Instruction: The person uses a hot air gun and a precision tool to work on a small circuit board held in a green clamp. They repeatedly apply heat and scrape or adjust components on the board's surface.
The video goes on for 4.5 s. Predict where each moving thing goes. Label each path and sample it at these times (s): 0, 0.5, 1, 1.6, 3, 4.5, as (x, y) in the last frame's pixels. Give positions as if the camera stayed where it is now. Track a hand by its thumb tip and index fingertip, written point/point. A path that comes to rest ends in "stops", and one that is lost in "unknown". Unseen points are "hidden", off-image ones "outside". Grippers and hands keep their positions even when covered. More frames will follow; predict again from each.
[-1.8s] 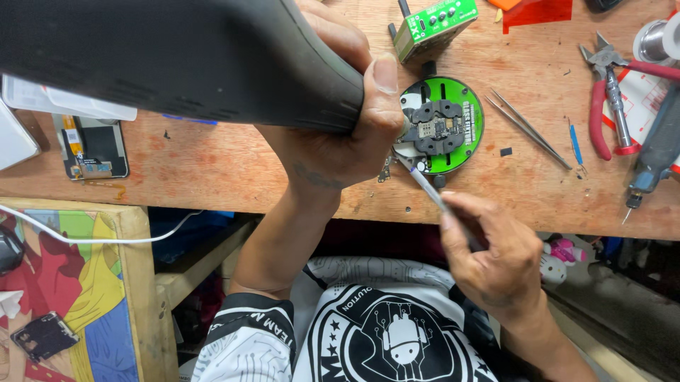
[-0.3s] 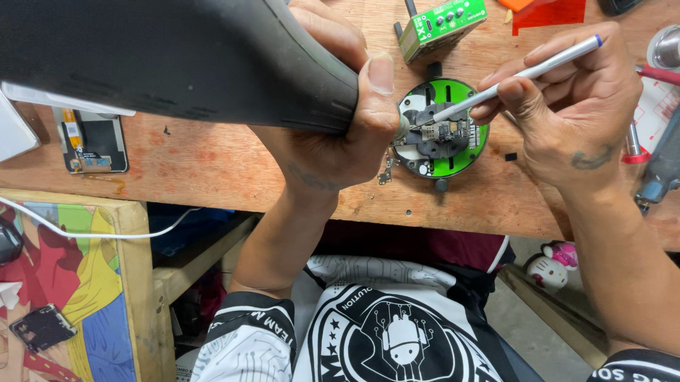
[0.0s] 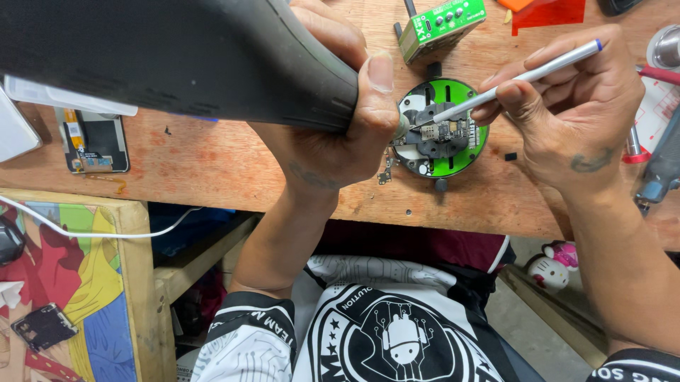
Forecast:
black hot air gun: (212, 62) (214, 62) (214, 62) (215, 62) (227, 56) (226, 53)
silver precision knife with blue end: (510, 86) (512, 91) (508, 132) (503, 155) (514, 87) (504, 155)
right hand: (508, 87)/(543, 72) (503, 93)/(545, 74) (495, 134)/(548, 110) (493, 159)/(544, 143) (499, 85)/(544, 64) (497, 158)/(543, 142)

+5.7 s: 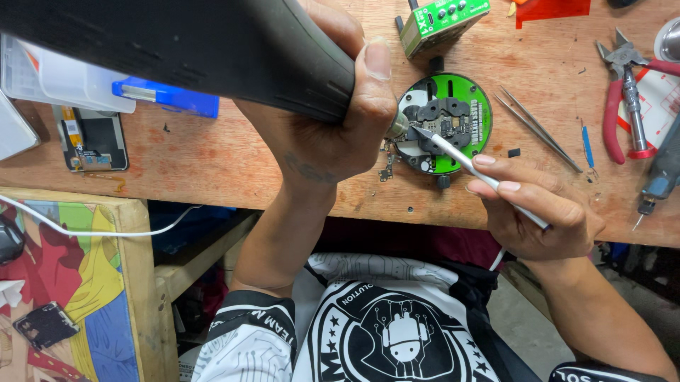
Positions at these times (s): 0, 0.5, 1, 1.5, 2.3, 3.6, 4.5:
black hot air gun: (221, 46) (220, 48) (219, 48) (219, 49) (211, 56) (217, 55) (228, 54)
silver precision knife with blue end: (482, 176) (474, 182) (477, 180) (478, 179) (511, 173) (517, 106) (480, 178)
left hand: (374, 48)/(356, 61) (372, 50)/(356, 60) (371, 49)/(353, 60) (371, 51)/(356, 60) (370, 49)/(349, 57) (373, 47)/(357, 57) (387, 45)/(364, 56)
right hand: (474, 180)/(519, 181) (464, 189)/(503, 195) (472, 187)/(513, 191) (470, 186)/(511, 189) (503, 178)/(555, 176) (498, 115)/(557, 63) (476, 181)/(513, 187)

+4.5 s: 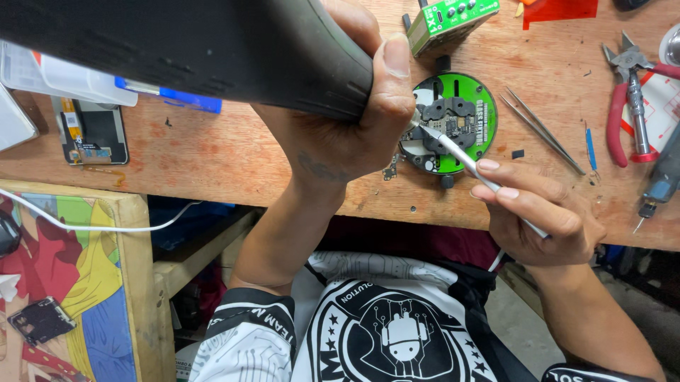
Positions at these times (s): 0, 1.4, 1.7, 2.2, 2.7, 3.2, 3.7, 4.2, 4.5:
black hot air gun: (234, 48) (250, 45) (248, 45) (247, 45) (249, 43) (258, 46) (258, 46) (260, 46) (266, 45)
silver precision knife with blue end: (482, 178) (490, 179) (484, 178) (496, 176) (529, 114) (533, 107) (508, 167) (526, 167) (540, 147)
left hand: (395, 43)/(372, 54) (403, 39)/(371, 43) (401, 39)/(368, 41) (399, 37)/(371, 44) (400, 37)/(371, 46) (405, 38)/(378, 53) (405, 37)/(379, 52) (405, 38)/(380, 57) (411, 34)/(388, 58)
right hand: (478, 181)/(516, 188) (481, 179)/(522, 188) (478, 184)/(517, 193) (486, 179)/(532, 182) (516, 118)/(572, 81) (519, 109)/(572, 81) (500, 172)/(550, 168) (519, 168)/(570, 166) (528, 144)/(583, 141)

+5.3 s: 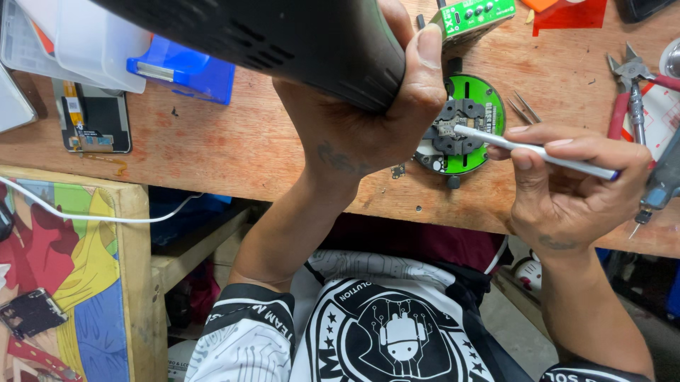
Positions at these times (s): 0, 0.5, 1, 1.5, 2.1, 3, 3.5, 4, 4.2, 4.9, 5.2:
black hot air gun: (292, 37) (287, 38) (284, 37) (285, 38) (289, 36) (287, 31) (280, 29) (280, 30) stops
silver precision knife with blue end: (531, 151) (523, 160) (511, 167) (527, 162) (529, 156) (515, 165) (520, 165) (521, 162) (526, 158) (519, 165) (515, 165)
left hand: (432, 34)/(412, 59) (431, 34)/(408, 57) (426, 33)/(402, 52) (425, 32)/(402, 56) (430, 30)/(410, 51) (425, 32)/(406, 51) (420, 33)/(400, 45) (422, 31)/(404, 42) (423, 31)/(403, 48) stops
right hand: (521, 152)/(568, 147) (516, 160)/(561, 159) (512, 173)/(550, 177) (520, 161)/(565, 164) (523, 154)/(569, 157) (510, 165)/(548, 171) (516, 167)/(555, 172) (515, 160)/(558, 167) (518, 154)/(560, 159) (514, 164)/(554, 170) (513, 168)/(551, 173)

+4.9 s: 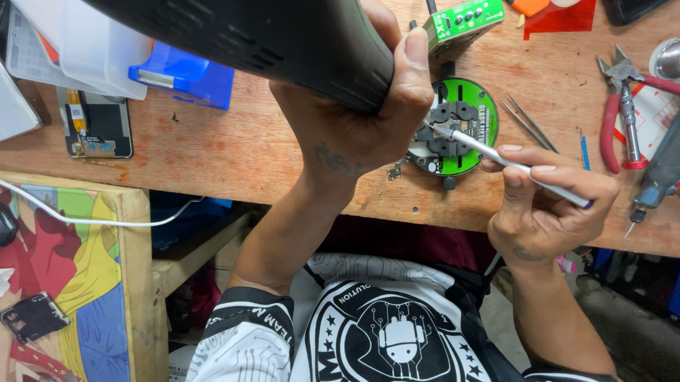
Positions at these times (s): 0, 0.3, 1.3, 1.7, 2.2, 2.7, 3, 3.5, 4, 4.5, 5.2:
black hot air gun: (280, 39) (280, 39) (281, 40) (283, 40) (297, 39) (294, 39) (296, 39) (292, 38) (294, 38) (291, 38) (313, 37)
silver precision knife with blue end: (514, 167) (511, 166) (525, 159) (499, 161) (532, 142) (510, 160) (530, 145) (531, 143) (523, 161) (521, 149) (527, 128)
left hand: (416, 37)/(397, 57) (416, 35)/(397, 56) (417, 38)/(397, 54) (418, 35)/(399, 57) (422, 35)/(406, 60) (419, 36)/(402, 62) (420, 34)/(406, 56) (417, 36)/(403, 58) (414, 36)/(401, 52) (409, 33)/(396, 40) (417, 34)/(403, 55)
right hand: (510, 165)/(549, 170) (509, 169)/(546, 174) (516, 158)/(558, 157) (474, 163)/(528, 156) (518, 138)/(557, 135) (494, 158)/(544, 150) (522, 140)/(559, 141) (526, 144)/(561, 142) (518, 158)/(560, 158) (512, 143)/(551, 144) (513, 123)/(557, 116)

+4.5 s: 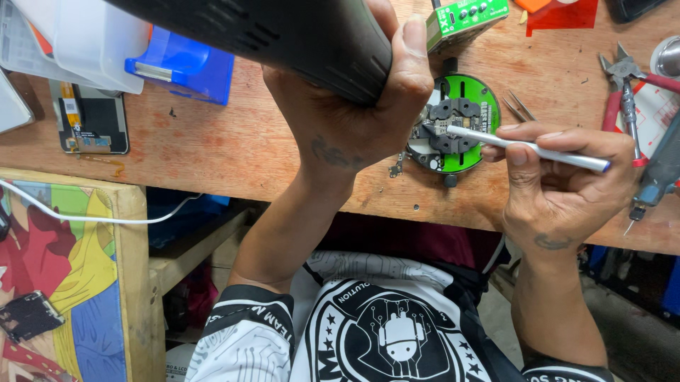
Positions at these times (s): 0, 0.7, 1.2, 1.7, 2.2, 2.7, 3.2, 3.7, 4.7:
black hot air gun: (292, 32) (315, 31) (311, 32) (308, 32) (306, 32) (314, 33) (309, 34) (290, 32) (305, 32)
silver precision knife with blue end: (522, 146) (528, 126) (527, 133) (512, 153) (531, 106) (529, 128) (520, 144) (528, 134) (528, 105)
left hand: (413, 28)/(399, 35) (420, 29)/(406, 51) (421, 27)/(403, 51) (420, 27)/(404, 46) (418, 29)/(401, 52) (422, 23)/(405, 47) (420, 26)/(404, 48) (409, 27)/(391, 37) (412, 26)/(401, 46)
right hand: (513, 140)/(552, 142) (514, 120)/(558, 114) (517, 125)/(555, 127) (510, 152)/(546, 153) (521, 98)/(563, 93) (519, 126)/(562, 124) (513, 143)/(549, 144) (523, 133)/(562, 133) (522, 101)/(560, 96)

